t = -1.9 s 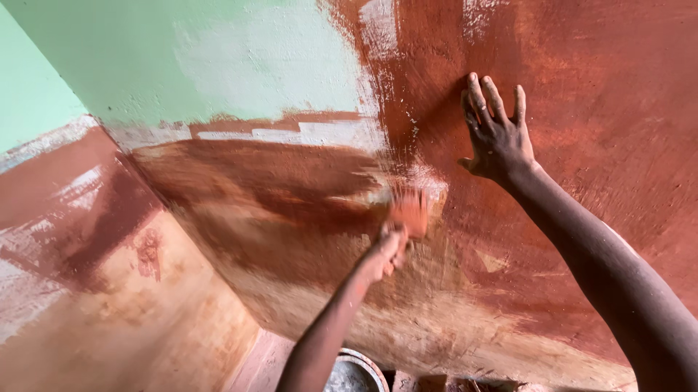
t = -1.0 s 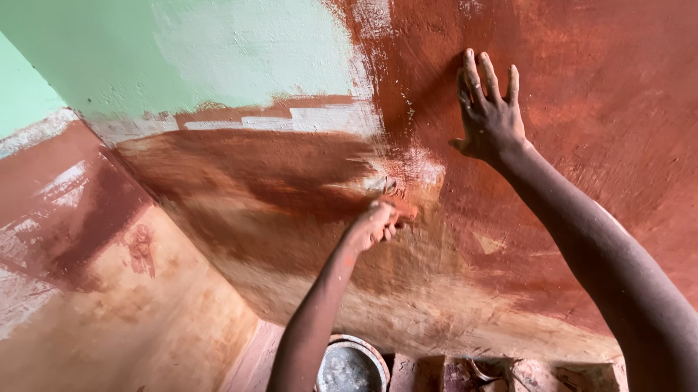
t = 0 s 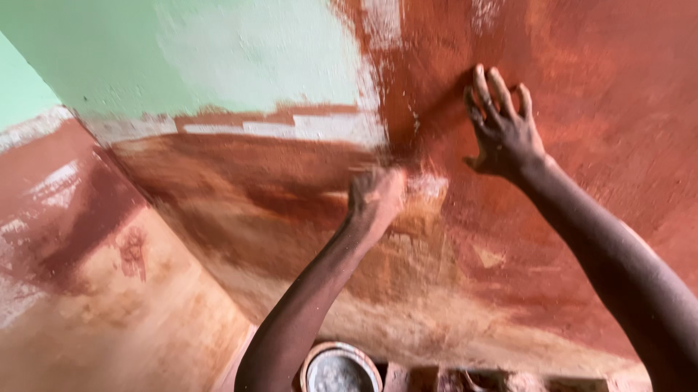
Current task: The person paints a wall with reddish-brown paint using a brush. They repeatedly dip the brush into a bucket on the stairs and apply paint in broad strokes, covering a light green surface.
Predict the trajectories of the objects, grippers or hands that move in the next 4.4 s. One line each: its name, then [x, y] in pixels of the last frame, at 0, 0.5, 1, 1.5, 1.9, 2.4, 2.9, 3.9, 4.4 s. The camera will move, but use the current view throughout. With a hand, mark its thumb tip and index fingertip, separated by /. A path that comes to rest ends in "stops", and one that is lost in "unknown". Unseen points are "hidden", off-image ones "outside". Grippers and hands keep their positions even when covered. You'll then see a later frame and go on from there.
wide paintbrush coated in reddish-brown paint: [393, 185] [405, 143] [405, 154] [396, 135] [410, 186] [407, 157] [393, 94] [423, 269] [384, 184]
left hand: [390, 176]/[388, 166] [410, 176]/[397, 150] [414, 177]/[399, 162] [395, 130]/[400, 129] [412, 170]/[408, 170] [411, 175]/[417, 175] [394, 112]/[403, 117] [429, 266]/[428, 274] [402, 229]/[378, 206]
right hand: [465, 160]/[471, 87] [463, 159]/[471, 89] [464, 160]/[469, 90] [464, 160]/[470, 89] [465, 160]/[469, 89] [466, 162]/[470, 91] [465, 165]/[471, 92] [469, 172]/[470, 99] [405, 255]/[428, 190]

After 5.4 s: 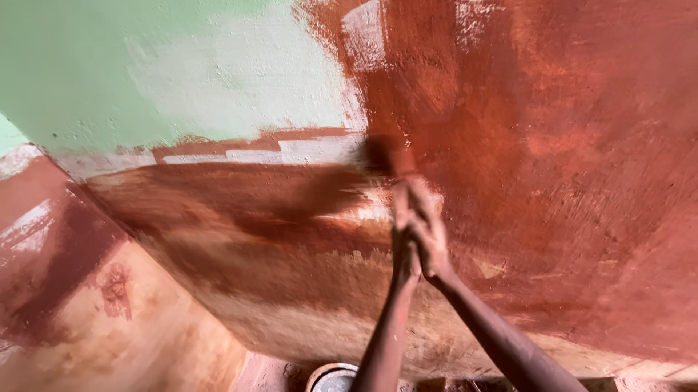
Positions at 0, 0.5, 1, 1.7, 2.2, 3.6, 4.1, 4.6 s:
wide paintbrush coated in reddish-brown paint: [402, 170] [370, 171] [355, 189] [445, 162] [413, 168] [379, 116] [398, 147] [406, 210]
left hand: [407, 212]/[421, 192] [395, 209]/[386, 193] [397, 216]/[382, 203] [442, 208]/[435, 177] [428, 199]/[425, 181] [375, 160]/[368, 127] [377, 157]/[373, 166] [403, 228]/[401, 228]
right hand: [407, 214]/[419, 185] [388, 220]/[387, 184] [381, 234]/[374, 198] [438, 214]/[451, 177] [422, 217]/[424, 186] [467, 191]/[467, 133] stops

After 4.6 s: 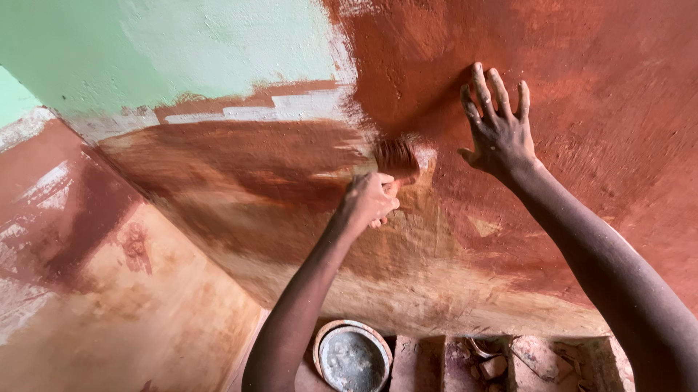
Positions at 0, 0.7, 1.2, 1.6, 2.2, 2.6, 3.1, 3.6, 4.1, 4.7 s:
wide paintbrush coated in reddish-brown paint: [396, 172] [411, 192] [415, 178] [399, 146] [431, 211] [412, 167] [392, 143] [398, 210] [403, 212] [406, 213]
left hand: [393, 190]/[391, 191] [400, 206]/[397, 214] [408, 215]/[405, 188] [393, 188]/[390, 165] [422, 215]/[418, 214] [406, 197]/[403, 187] [394, 179]/[384, 155] [404, 240]/[390, 227] [368, 239]/[362, 233] [352, 201]/[347, 197]
right hand: [460, 155]/[465, 89] [463, 154]/[466, 87] [464, 152]/[469, 87] [455, 194]/[470, 131] [477, 265]/[485, 211] [471, 283]/[475, 230] [445, 258]/[450, 210] [416, 274]/[415, 251] [401, 217]/[388, 228] [407, 217]/[394, 230]

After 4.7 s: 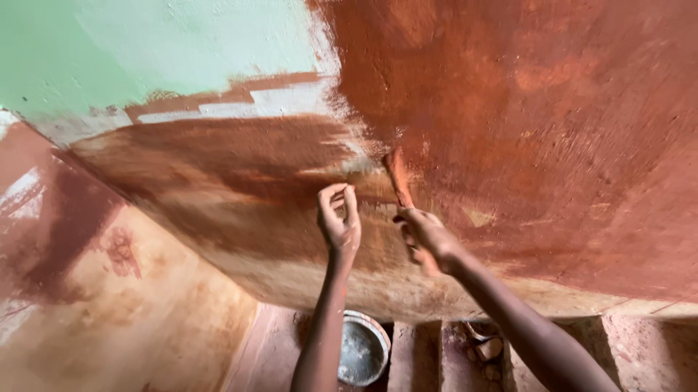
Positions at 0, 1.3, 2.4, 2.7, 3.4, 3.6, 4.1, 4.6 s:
wide paintbrush coated in reddish-brown paint: [405, 198] [433, 179] [388, 193] [441, 167] [429, 147] [426, 185] [415, 142] [411, 185]
left hand: [349, 187]/[343, 184] [384, 179]/[359, 126] [369, 147]/[368, 118] [405, 164]/[363, 117] [352, 163]/[374, 133] [366, 171]/[375, 131] [381, 174]/[368, 137] [375, 147]/[372, 148]
right hand: [406, 203]/[392, 217] [440, 199]/[427, 213] [395, 219]/[407, 195] [439, 201]/[457, 175] [425, 172]/[437, 148] [423, 211]/[424, 197] [421, 166]/[445, 138] [435, 210]/[407, 190]

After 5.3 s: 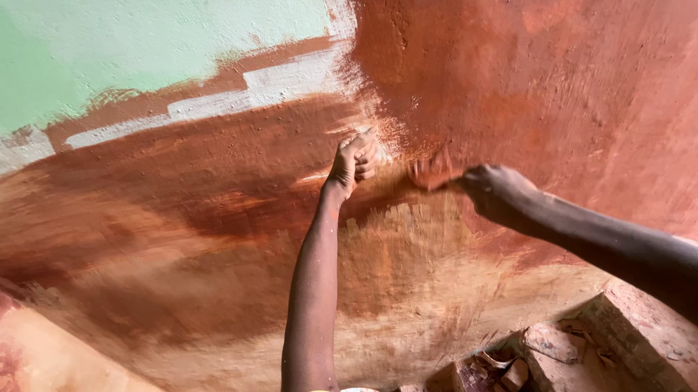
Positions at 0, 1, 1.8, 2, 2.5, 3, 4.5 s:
wide paintbrush coated in reddish-brown paint: [442, 177] [445, 10] outside [440, 144] [472, 39] [502, 109] [553, 157]
left hand: [370, 131]/[357, 154] [375, 144]/[371, 153] [376, 162]/[365, 129] [374, 166]/[366, 131] [391, 166]/[387, 130] [406, 180]/[406, 144] [453, 161]/[444, 129]
right hand: [455, 179]/[435, 180] [465, 70]/[447, 49] [474, 22]/[481, 11] [461, 147]/[434, 143] [498, 83]/[471, 55] [559, 136]/[530, 117] [555, 175]/[565, 163]

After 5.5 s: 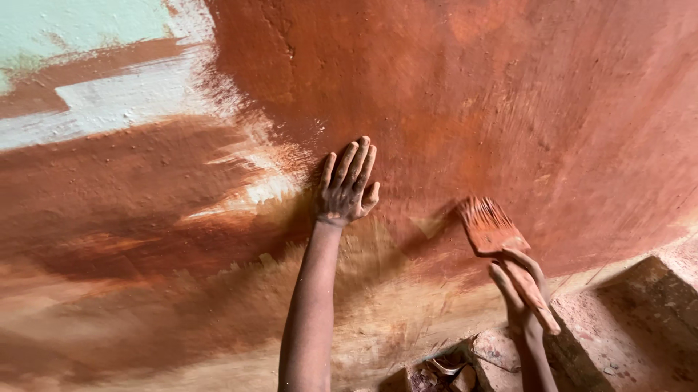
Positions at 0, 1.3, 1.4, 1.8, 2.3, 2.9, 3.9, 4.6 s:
wide paintbrush coated in reddish-brown paint: [503, 250] [441, 247] [474, 251] [419, 260] [472, 255] [479, 272] [337, 173] [334, 145]
left hand: [376, 180]/[372, 146] [379, 177]/[371, 145] [379, 179]/[371, 147] [377, 178]/[370, 145] [378, 178]/[372, 145] [386, 184]/[377, 146] [284, 169]/[280, 135] [299, 168]/[287, 124]
right hand: [502, 265]/[505, 252] [453, 284]/[453, 273] [472, 283]/[475, 275] [436, 297]/[438, 290] [458, 278]/[465, 270] [475, 282]/[481, 276] [356, 210]/[357, 197] [356, 166]/[320, 157]

